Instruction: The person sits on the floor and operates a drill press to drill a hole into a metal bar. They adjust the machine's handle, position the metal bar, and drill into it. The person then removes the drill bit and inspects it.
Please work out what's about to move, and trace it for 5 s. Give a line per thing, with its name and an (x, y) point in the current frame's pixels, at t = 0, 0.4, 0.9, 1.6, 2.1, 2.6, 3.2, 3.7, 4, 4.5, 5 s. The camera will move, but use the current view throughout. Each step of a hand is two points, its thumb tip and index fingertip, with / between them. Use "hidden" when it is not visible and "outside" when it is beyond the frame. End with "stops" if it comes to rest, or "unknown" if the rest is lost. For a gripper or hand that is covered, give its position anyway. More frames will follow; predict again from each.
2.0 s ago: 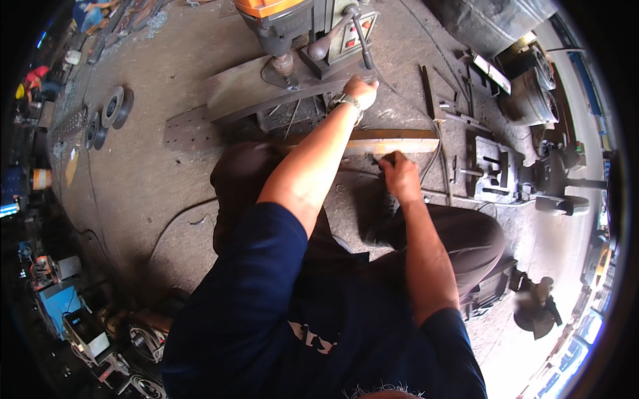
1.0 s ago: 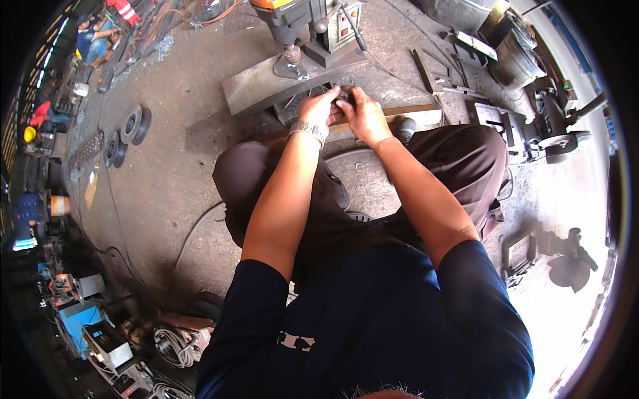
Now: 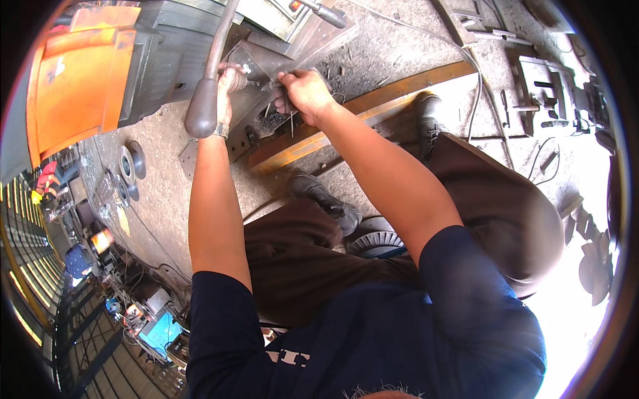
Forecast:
T-shaped chuck key: (277, 82) (255, 65) (235, 68) (211, 73) (214, 73) (204, 80) (199, 79) (194, 78) (188, 73) (211, 69) (236, 67)
left hand: (230, 69)/(233, 66) (229, 64)/(230, 65) (226, 67)/(231, 69) (214, 74)/(216, 74) (218, 70)/(215, 73) (214, 74)/(215, 73) (215, 68)/(211, 71) (214, 70)/(209, 74) (211, 67)/(204, 67) (225, 68)/(226, 70) (229, 67)/(229, 64)
right hand: (282, 74)/(276, 85) (257, 55)/(254, 67) (241, 58)/(246, 68) (232, 56)/(249, 57) (234, 65)/(245, 61) (229, 58)/(244, 62) (216, 56)/(235, 65) (220, 58)/(238, 66) (219, 56)/(235, 64) (229, 62)/(244, 64) (243, 66)/(251, 63)

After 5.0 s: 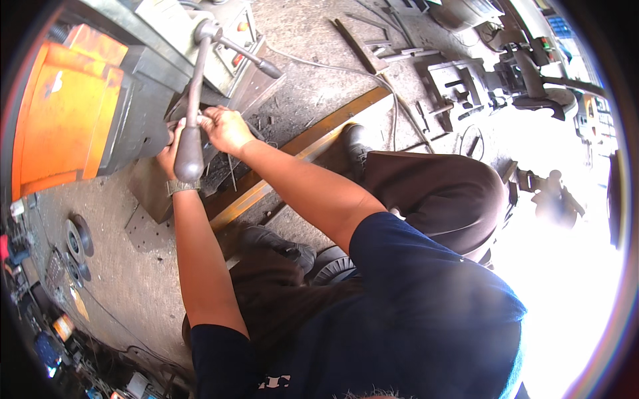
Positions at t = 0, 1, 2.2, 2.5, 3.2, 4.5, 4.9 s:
steel hammer with square handle: hidden hidden (422, 340) (422, 340) (422, 340) (442, 325) (448, 350)
T-shaped chuck key: (203, 119) (218, 104) stops
left hand: (181, 122)/(180, 120) (175, 263)/(151, 242) (392, 255)/(384, 228) (420, 252)/(417, 224) (444, 216)/(436, 194) (463, 219)/(458, 202) (391, 232)/(384, 217)
right hand: (199, 120)/(203, 117) (304, 222)/(303, 199) (421, 319)/(422, 315) (425, 322)/(427, 316) (434, 331)/(434, 331) (439, 327)/(437, 327) (459, 356)/(454, 360)

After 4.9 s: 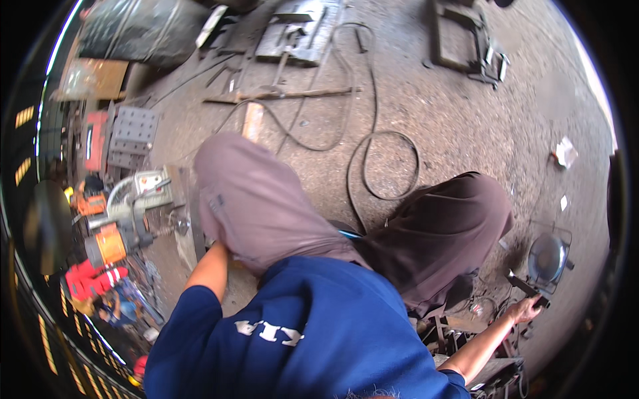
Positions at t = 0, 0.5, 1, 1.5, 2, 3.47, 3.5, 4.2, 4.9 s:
steel hammer with square handle: (526, 288) hidden (124, 217) (204, 239) (219, 249) (175, 265) (175, 265) (175, 265) (224, 240)
T-shaped chuck key: (178, 205) (178, 205) (178, 205) (178, 205) (178, 205) (164, 223) (165, 221) (159, 227) (153, 234)
left hand: (232, 211)/(231, 204) (221, 247)/(220, 245) (152, 273)/(153, 271) (161, 273)/(161, 271) (140, 283)/(140, 279) (145, 278)/(147, 274) (145, 278)/(147, 274) (145, 273)/(148, 269) (151, 271)/(155, 268)

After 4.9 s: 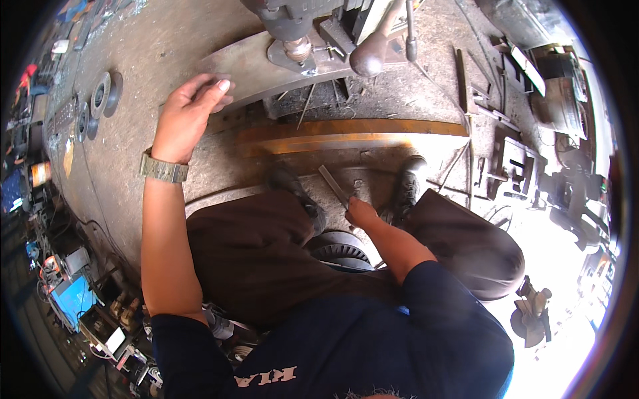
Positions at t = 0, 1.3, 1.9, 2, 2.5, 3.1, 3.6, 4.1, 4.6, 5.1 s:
steel hammer with square handle: (337, 191) (311, 105) (330, 101) (339, 109) (341, 112) (339, 179) stops
T-shaped chuck key: (327, 49) (327, 49) (327, 49) (327, 49) (327, 49) (327, 49) (325, 50) (326, 47) (307, 65) (334, 79)
left hand: (224, 83)/(231, 81) (302, 60)/(310, 60) (305, 28)/(294, 28) (310, 30)/(300, 31) (319, 38)/(310, 34) (285, 54)/(282, 45) (256, 47)/(271, 49) (327, 78)/(329, 76) (305, 68)/(307, 67) (300, 70)/(299, 69)
right hand: (347, 213)/(353, 207) (326, 130)/(344, 113) (321, 133)/(335, 133) (325, 146)/(350, 135) (330, 139)/(347, 133) (335, 110)/(353, 85) (328, 64)/(330, 34) (330, 65)/(325, 35) (314, 75)/(321, 61) (336, 80)/(345, 80)

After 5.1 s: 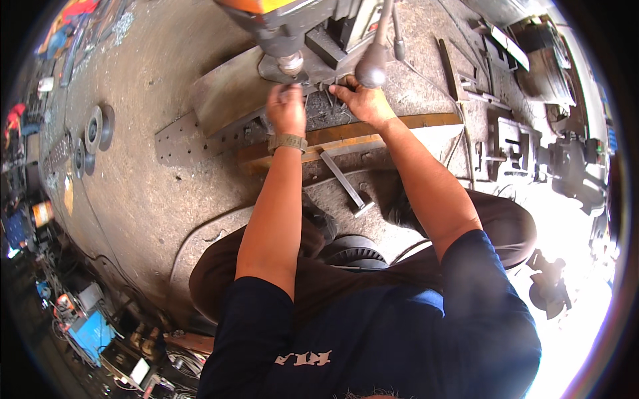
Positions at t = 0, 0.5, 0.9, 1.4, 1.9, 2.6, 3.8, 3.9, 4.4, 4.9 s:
T-shaped chuck key: (332, 90) hidden hidden hidden hidden hidden hidden (388, 85) (328, 84) (317, 75)
drill press feed handle with knobs: (386, 18) (381, 18) (373, 17) (371, 12) (370, 15) (360, 11) (384, 26) stops
left hand: (296, 84)/(295, 82) (318, 53)/(294, 42) (318, 55)/(306, 42) (313, 59)/(300, 43) (315, 54)/(308, 47) (322, 52)/(307, 46) (308, 65)/(299, 54) (305, 66)/(294, 53) (298, 65)/(292, 57) (298, 60)/(291, 55)
right hand: (333, 90)/(341, 88) (423, 32)/(418, 38) (410, 35)/(399, 40) (408, 36)/(398, 43) (412, 37)/(399, 44) (417, 35)/(410, 35) (419, 60)/(412, 64) (379, 71)/(375, 76) (328, 57)/(320, 64) (314, 61)/(311, 67)

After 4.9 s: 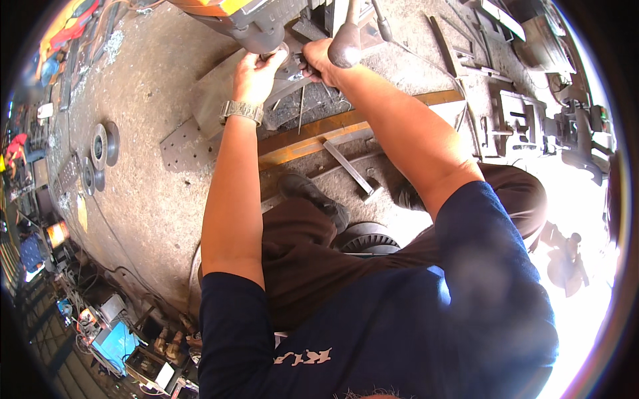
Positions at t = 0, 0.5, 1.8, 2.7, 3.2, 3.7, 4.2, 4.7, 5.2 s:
T-shaped chuck key: (303, 66) (282, 53) (300, 44) (297, 46) (369, 153) (372, 167) stops
drill press feed handle with knobs: (356, 10) (356, 10) (356, 10) (356, 10) (356, 10) outside outside outside outside
metal drill chuck: (277, 53) (261, 59) (279, 49) (275, 51) (281, 53) (274, 51) stops
left hand: (282, 54)/(276, 50) (280, 49)/(270, 42) (299, 54)/(284, 41) (289, 62)/(281, 41) (300, 59)/(284, 45) (298, 59)/(285, 44) (290, 66)/(276, 50) (300, 58)/(275, 48) (291, 62)/(286, 59)
right hand: (301, 53)/(299, 59) (298, 43)/(303, 57) (310, 59)/(302, 48) (305, 67)/(299, 55) (374, 134)/(378, 126) (366, 24)/(385, 22) (326, 14)/(313, 28) outside/(316, 11) (339, 0)/(319, 17)

